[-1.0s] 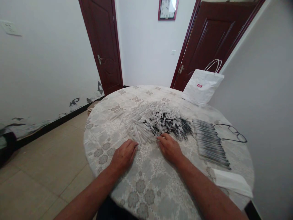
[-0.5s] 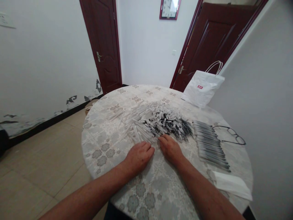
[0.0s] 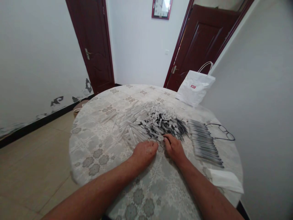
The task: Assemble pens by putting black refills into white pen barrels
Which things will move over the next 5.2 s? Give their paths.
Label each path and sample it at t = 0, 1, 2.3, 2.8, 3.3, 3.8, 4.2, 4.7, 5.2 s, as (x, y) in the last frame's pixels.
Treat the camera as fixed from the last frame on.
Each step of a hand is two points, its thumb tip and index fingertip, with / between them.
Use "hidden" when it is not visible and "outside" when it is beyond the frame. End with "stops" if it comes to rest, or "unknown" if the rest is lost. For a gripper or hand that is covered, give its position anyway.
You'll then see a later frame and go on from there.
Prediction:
translucent white pen barrel: hidden (156, 136) (154, 132) (153, 131) (151, 131) (151, 128) stops
black pen refill: hidden hidden (173, 135) (175, 141) (165, 137) hidden hidden hidden hidden
left hand: (153, 150)/(155, 150) (161, 136)/(161, 136) (158, 130)/(156, 131) (158, 131)/(157, 132) (160, 132)/(157, 133) (153, 128)/(152, 130) (151, 125)/(152, 128) (153, 127)/(152, 130) (154, 128)/(152, 129)
right hand: (166, 139)/(162, 137) (169, 138)/(164, 136) (170, 135)/(169, 136) (166, 139)/(166, 138) (178, 133)/(171, 130) (173, 133)/(170, 131) (166, 136)/(164, 134) (167, 136)/(166, 137) (167, 137)/(165, 137)

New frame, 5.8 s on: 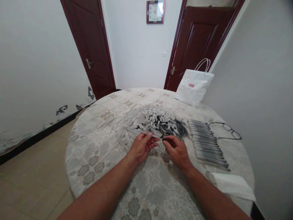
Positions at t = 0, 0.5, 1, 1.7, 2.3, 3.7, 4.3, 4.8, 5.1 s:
translucent white pen barrel: (147, 134) (152, 136) (151, 136) (152, 136) (152, 138) (153, 138) (154, 138) (165, 135) (165, 135)
left hand: (153, 134)/(151, 135) (155, 136)/(154, 136) (157, 137)/(155, 136) (158, 139)/(156, 138) (159, 139)/(157, 138) (160, 140)/(158, 141) (163, 145)/(161, 146) (152, 156)/(151, 153) (154, 155)/(152, 152)
right hand: (164, 141)/(163, 139) (163, 142)/(163, 140) (163, 143)/(163, 141) (164, 143)/(163, 145) (165, 142)/(164, 149) (165, 144)/(164, 147) (168, 143)/(164, 141) (177, 137)/(173, 135) (177, 137)/(172, 135)

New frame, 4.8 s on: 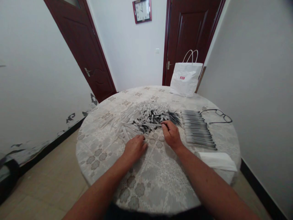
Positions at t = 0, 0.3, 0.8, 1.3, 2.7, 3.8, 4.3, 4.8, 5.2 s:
translucent white pen barrel: (154, 125) (154, 125) (153, 125) (156, 122) (147, 128) (149, 130) (150, 130) (189, 115) (190, 116)
left hand: (146, 144)/(145, 142) (147, 143)/(146, 142) (148, 141)/(149, 141) (145, 129)/(145, 127) (139, 125)/(140, 124) (146, 128)/(146, 128) (147, 128)/(146, 127) (145, 128)/(146, 128) (144, 128)/(144, 127)
right hand: (164, 125)/(161, 124) (164, 125)/(160, 125) (163, 125)/(160, 125) (165, 123)/(163, 122) (155, 131)/(155, 130) (152, 134)/(150, 132) (154, 133)/(151, 131) (192, 117)/(189, 117) (194, 117)/(193, 118)

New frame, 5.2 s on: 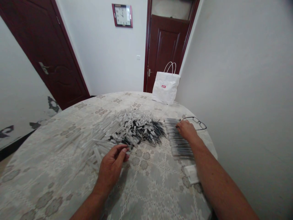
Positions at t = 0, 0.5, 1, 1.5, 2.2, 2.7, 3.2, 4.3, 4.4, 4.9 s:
translucent white pen barrel: hidden hidden hidden hidden hidden hidden (98, 156) (105, 144) (113, 148) (133, 153)
black pen refill: hidden hidden hidden hidden hidden hidden hidden (157, 141) (148, 151) (141, 168)
left hand: (126, 149)/(126, 146) (112, 143)/(113, 141) (105, 152)/(109, 147) (113, 152)/(118, 147) (94, 159)/(91, 156) (100, 164)/(98, 154) (100, 162)/(103, 152) (112, 147)/(115, 150) (124, 153)/(127, 155) (140, 157)/(142, 165)
right hand: (178, 128)/(177, 128) (173, 126)/(171, 126) (146, 146)/(143, 145) (144, 148)/(141, 148) (147, 148)/(145, 147) (152, 143)/(152, 140) (151, 144)/(152, 141) (160, 140)/(158, 141) (155, 146)/(154, 148) (144, 152)/(142, 153)

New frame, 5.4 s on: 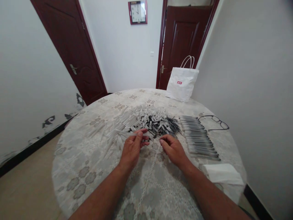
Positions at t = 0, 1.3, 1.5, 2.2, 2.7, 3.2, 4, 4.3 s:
translucent white pen barrel: (139, 135) (135, 134) (134, 132) (135, 130) (136, 132) (147, 139) (139, 137) (137, 136)
black pen refill: (156, 139) (164, 133) (163, 132) (156, 135) (155, 136) hidden hidden hidden
left hand: (141, 132)/(146, 131) (139, 134)/(144, 132) (137, 132)/(139, 129) (134, 129)/(137, 129) (138, 130)/(139, 131) (150, 136)/(151, 137) (142, 136)/(141, 137) (142, 135)/(140, 137)
right hand: (161, 141)/(160, 142) (171, 134)/(170, 133) (170, 134)/(170, 134) (167, 138)/(166, 138) (167, 139)/(165, 139) (160, 144)/(159, 145) (161, 138)/(159, 135) (161, 138)/(160, 137)

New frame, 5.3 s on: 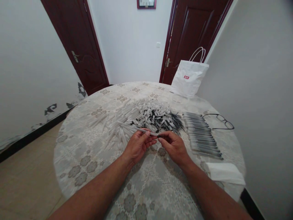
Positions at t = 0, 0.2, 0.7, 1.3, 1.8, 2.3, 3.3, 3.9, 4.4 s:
translucent white pen barrel: (148, 132) (148, 132) (148, 133) (148, 134) (148, 134) (148, 134) (147, 135) (165, 124) (168, 127)
left hand: (151, 133)/(149, 131) (151, 133)/(150, 132) (153, 134)/(151, 133) (154, 136)/(152, 135) (154, 136)/(153, 135) (154, 136)/(152, 136) (154, 135)/(152, 137) (145, 133)/(145, 132) (147, 141)/(147, 142)
right hand: (160, 139)/(159, 137) (159, 139)/(159, 137) (160, 139)/(159, 136) (164, 137)/(161, 142) (163, 138)/(162, 145) (162, 138)/(161, 144) (161, 140)/(162, 148) (175, 130)/(171, 128) (179, 129)/(175, 126)

